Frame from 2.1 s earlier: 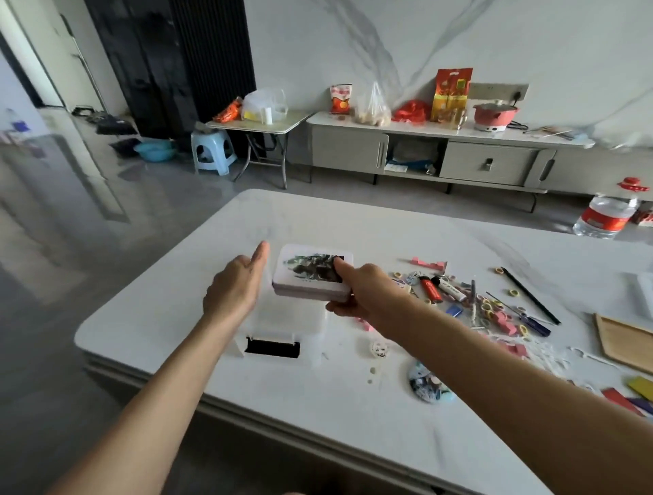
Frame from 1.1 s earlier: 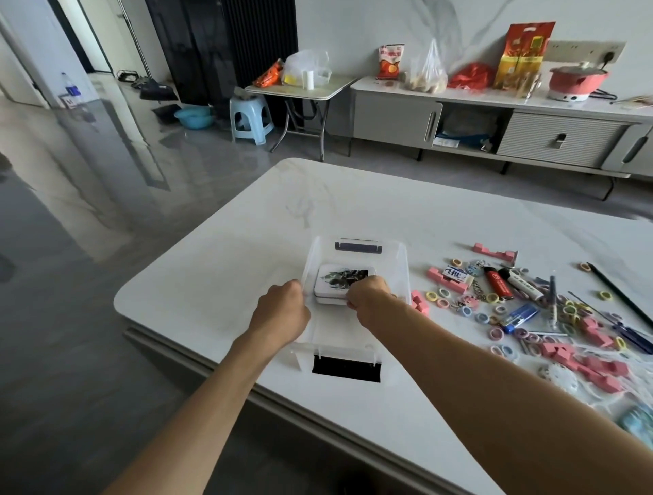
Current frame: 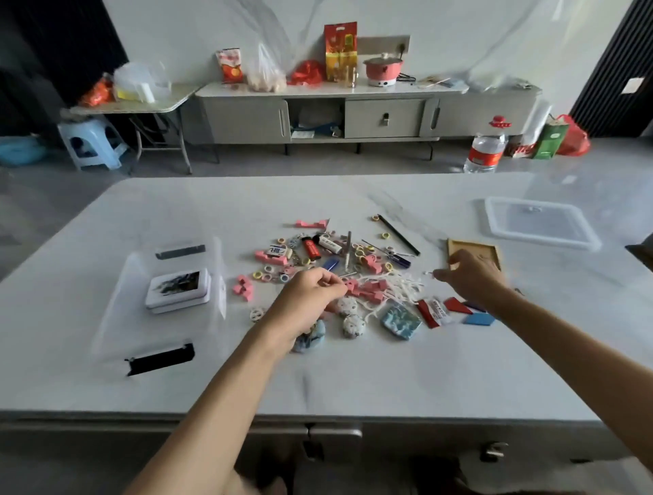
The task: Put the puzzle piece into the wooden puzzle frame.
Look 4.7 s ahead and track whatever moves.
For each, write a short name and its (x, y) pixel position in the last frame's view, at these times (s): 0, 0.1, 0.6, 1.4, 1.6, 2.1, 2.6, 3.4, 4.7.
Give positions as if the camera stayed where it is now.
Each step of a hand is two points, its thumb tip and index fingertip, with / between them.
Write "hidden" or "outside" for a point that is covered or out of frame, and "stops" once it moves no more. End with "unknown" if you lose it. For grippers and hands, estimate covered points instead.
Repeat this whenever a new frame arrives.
square wooden puzzle frame: (474, 255) (474, 255) (464, 248) (436, 301) (436, 302) (439, 296) (431, 291) (426, 283) (435, 295)
large green triangle piece: hidden hidden (516, 312) (524, 298) (520, 311) (522, 295) (487, 268) (425, 294) (436, 309)
large orange triangle piece: hidden (497, 301) (497, 301) (498, 296) (501, 292) (522, 303) (507, 268) (457, 305) (459, 290)
left hand: (344, 286)/(346, 287) (367, 287)/(369, 290) (400, 278)/(402, 284) (416, 285)/(418, 285) (418, 285)/(419, 285) (429, 288)/(426, 285) (418, 279)/(421, 275) (424, 281)/(426, 277) (430, 304)/(428, 291)
right hand: (433, 271)/(450, 264) (453, 265)/(488, 263) (446, 259)/(476, 244) (502, 302)/(510, 291) (513, 295)/(517, 294) (511, 305)/(545, 306) (484, 268)/(490, 246) (431, 292)/(445, 298) (460, 273)/(446, 253)

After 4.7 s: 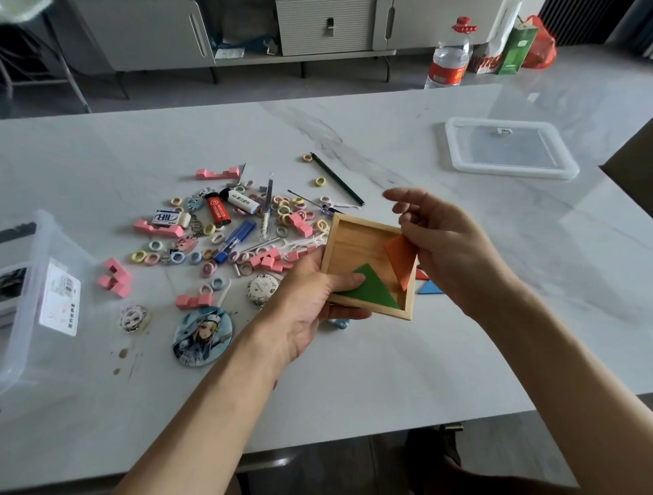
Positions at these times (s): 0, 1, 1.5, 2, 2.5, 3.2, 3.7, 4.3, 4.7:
square wooden puzzle frame: (370, 265) (353, 245) (353, 247) (352, 247) (341, 251) (334, 248) (331, 249) (340, 256) (342, 256)
large green triangle piece: (369, 289) (326, 251) (326, 251) (325, 250) (313, 249) (306, 246) (300, 245) (311, 249) (313, 247)
large orange triangle piece: (401, 258) (367, 265) (364, 266) (363, 266) (349, 270) (342, 269) (337, 268) (345, 277) (345, 278)
blue parallelogram piece: (430, 289) (430, 289) (433, 289) (435, 289) (438, 289) (429, 290) (436, 269) (448, 274) (424, 233)
small dark blue triangle piece: (429, 267) (429, 267) (429, 267) (429, 267) (429, 267) (429, 267) (433, 274) (438, 282) (403, 247)
left hand: (363, 279)/(362, 259) (352, 260)/(339, 245) (351, 265)/(339, 243) (352, 261)/(336, 241) (338, 257)/(317, 240) (330, 246)/(311, 241) (326, 241)/(308, 241) (341, 255)/(319, 242) (339, 251)/(323, 238)
right hand: (403, 230)/(383, 203) (382, 243)/(383, 237) (381, 242)/(380, 240) (378, 245)/(375, 243) (441, 299)/(455, 286) (430, 300)/(432, 286) (431, 278)/(436, 264) (448, 285)/(459, 279) (414, 244)/(411, 240)

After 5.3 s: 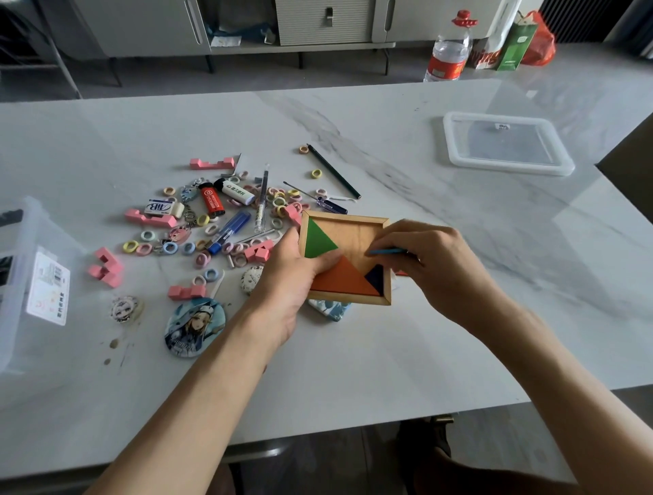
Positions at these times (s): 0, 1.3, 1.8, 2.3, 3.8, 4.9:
square wooden puzzle frame: (345, 258) (349, 285) (341, 278) (345, 279) (352, 280) (341, 274)
large green triangle piece: (317, 243) (323, 286) (316, 281) (322, 281) (326, 285) (317, 281)
large orange triangle piece: (344, 280) (345, 308) (339, 302) (344, 303) (350, 304) (344, 297)
blue parallelogram piece: (388, 251) (342, 253) (334, 248) (339, 250) (335, 248) (324, 245)
small dark blue triangle piece: (375, 278) (381, 306) (373, 298) (378, 299) (386, 297) (378, 293)
yellow square piece: (422, 242) (422, 242) (436, 252) (436, 256) (365, 260) (356, 268)
small pink triangle piece: hidden hidden hidden hidden (353, 272) (342, 265)
left hand: (341, 251)/(331, 232) (340, 245)/(336, 252) (330, 241)/(329, 248) (334, 243)/(334, 250) (355, 260)/(343, 256) (346, 253)/(322, 245)
right hand: (379, 254)/(368, 253) (418, 226)/(412, 211) (432, 265)/(436, 244) (440, 267)/(440, 259) (365, 260)/(370, 258) (354, 267)/(363, 258)

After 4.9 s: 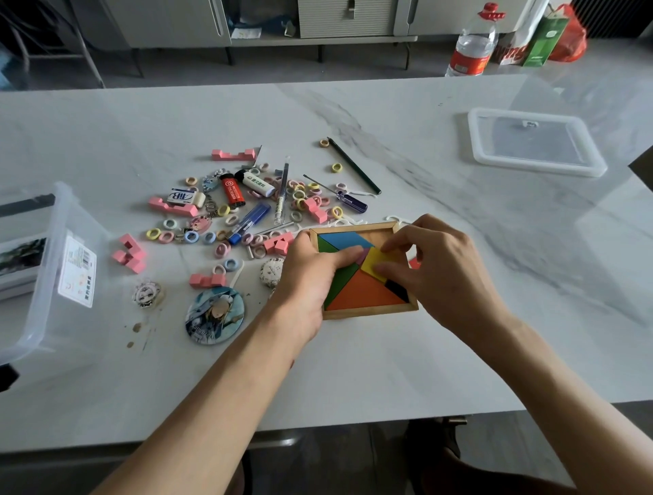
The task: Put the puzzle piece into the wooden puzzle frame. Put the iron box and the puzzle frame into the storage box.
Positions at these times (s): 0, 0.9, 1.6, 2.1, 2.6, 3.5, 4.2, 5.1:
white tin box with picture lid: (20, 262) (20, 262) (20, 262) (20, 262) (20, 262) (20, 262) hidden outside
square wooden puzzle frame: (361, 269) (350, 263) (366, 271) (366, 270) (360, 269) (217, 274) outside (20, 218)
large green triangle piece: (337, 276) (325, 275) (337, 259) (337, 262) (338, 275) (153, 277) outside outside
large orange triangle piece: (363, 293) (354, 287) (366, 295) (365, 295) (361, 295) (228, 307) outside (30, 239)
blue parallelogram piece: (345, 240) (332, 235) (352, 240) (352, 239) (340, 239) (175, 241) outside outside
small dark blue triangle piece: (398, 290) (387, 273) (400, 288) (401, 288) (396, 286) (268, 286) outside (59, 225)
yellow square piece: (377, 263) (369, 257) (387, 267) (385, 268) (380, 267) (242, 263) outside (44, 209)
small pink triangle piece: (360, 260) (345, 245) (362, 252) (362, 252) (360, 257) (200, 259) outside outside
red triangle piece: (415, 263) (422, 267) (395, 225) (387, 238) (381, 237) (238, 230) outside (28, 185)
left hand: (367, 248)/(342, 239) (371, 252)/(327, 237) (380, 268)/(347, 238) (380, 262)/(348, 233) (358, 232)/(345, 234) (212, 293)/(202, 243) outside outside
right hand: (376, 263)/(385, 254) (414, 282)/(423, 259) (394, 228)/(399, 223) (390, 236)/(398, 220) (387, 227)/(386, 215) (276, 255)/(268, 251) outside (80, 228)/(96, 191)

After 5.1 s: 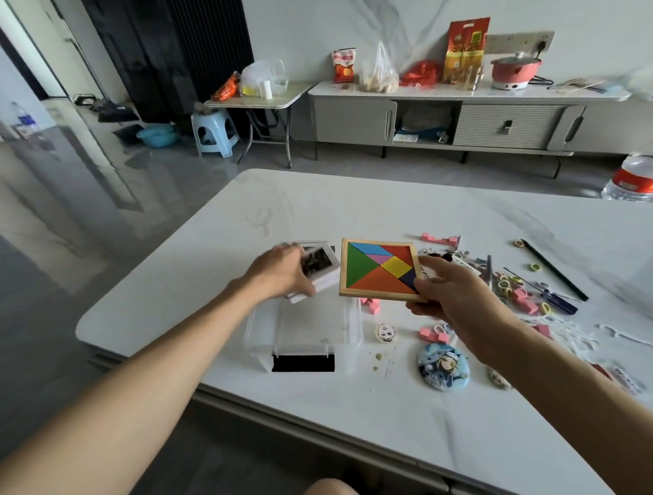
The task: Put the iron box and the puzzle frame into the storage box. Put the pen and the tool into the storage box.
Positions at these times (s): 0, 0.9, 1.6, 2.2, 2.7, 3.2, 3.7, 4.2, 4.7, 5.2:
white tin box with picture lid: (314, 270) (268, 256) (271, 256) (300, 256) (298, 274) (300, 284) (300, 283) (300, 284) (308, 284) (308, 284)
square wooden puzzle frame: (380, 268) (301, 296) (305, 304) (303, 312) stops
large green triangle piece: (358, 265) (286, 299) (290, 304) (289, 311) stops
large orange triangle piece: (380, 282) (301, 306) (300, 316) stops
blue parallelogram piece: (370, 249) (296, 285) (298, 290) (294, 292) hidden hidden hidden hidden hidden hidden
small dark blue triangle piece: (408, 279) hidden hidden (324, 313) stops
yellow square piece: (396, 266) (310, 293) (310, 299) stops
small pink triangle piece: (380, 259) (301, 291) (303, 297) (299, 299) hidden hidden hidden hidden hidden hidden
red triangle piece: (400, 252) (317, 279) (318, 287) (314, 292) hidden hidden hidden hidden hidden hidden
left hand: (313, 293)/(300, 271) (276, 266)/(265, 264) (276, 267)/(267, 266) (295, 285)/(295, 240) (264, 296)/(262, 276) (259, 298)/(259, 292) (260, 299)/(260, 285) (261, 298)/(263, 278) (273, 284)/(270, 264) (414, 285)/(421, 277)
right hand: (416, 283)/(415, 260) (324, 303)/(329, 290) (308, 317)/(324, 295) (311, 284)/(306, 223) (319, 289)/(319, 273) (323, 298)/(325, 273) (313, 332)/(317, 279) (317, 319)/(317, 273) (323, 298)/(321, 268) (520, 311)/(506, 306)

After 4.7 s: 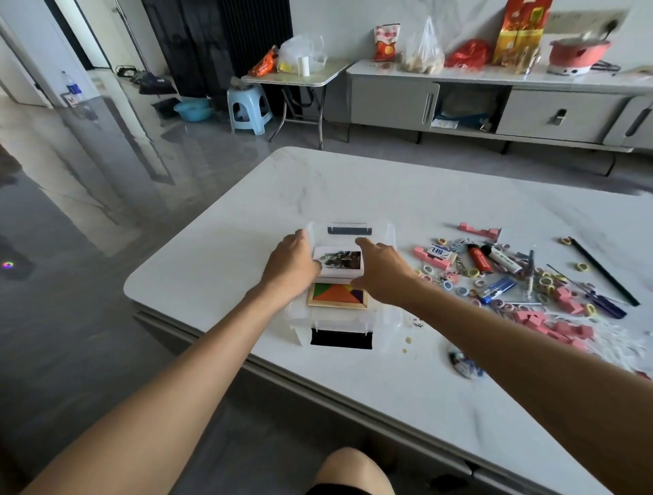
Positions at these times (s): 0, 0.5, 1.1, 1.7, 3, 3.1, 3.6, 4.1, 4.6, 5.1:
dark green pencil: (604, 272) (604, 272) (601, 259) (606, 287) (367, 258) (375, 283) (379, 304) (384, 308) (382, 289) (382, 289)
screwdriver with dark blue handle: (601, 300) (601, 300) (601, 300) (595, 295) (317, 247) (321, 248) (326, 251) (335, 257) (361, 269) (333, 250)
clear pen with black core: (531, 274) (531, 274) (531, 274) (552, 259) (292, 237) (295, 237) (300, 239) (311, 240) (348, 236) (347, 222)
left hand: (313, 260)/(311, 240) (456, 273)/(463, 266) (467, 255)/(471, 251) (542, 271)/(537, 266) (311, 234)/(317, 232) (314, 235)/(321, 232) (323, 235)/(327, 239) (329, 240)/(336, 241) (361, 242)/(369, 246) (321, 216)/(333, 228)
right hand: (361, 277)/(361, 248) (568, 310)/(552, 304) (617, 273)/(621, 264) (606, 295)/(612, 302) (368, 261)/(361, 262) (379, 272)/(377, 277) (381, 287)/(380, 290) (381, 297)/(395, 292) (350, 212)/(355, 219) (375, 230)/(374, 226)

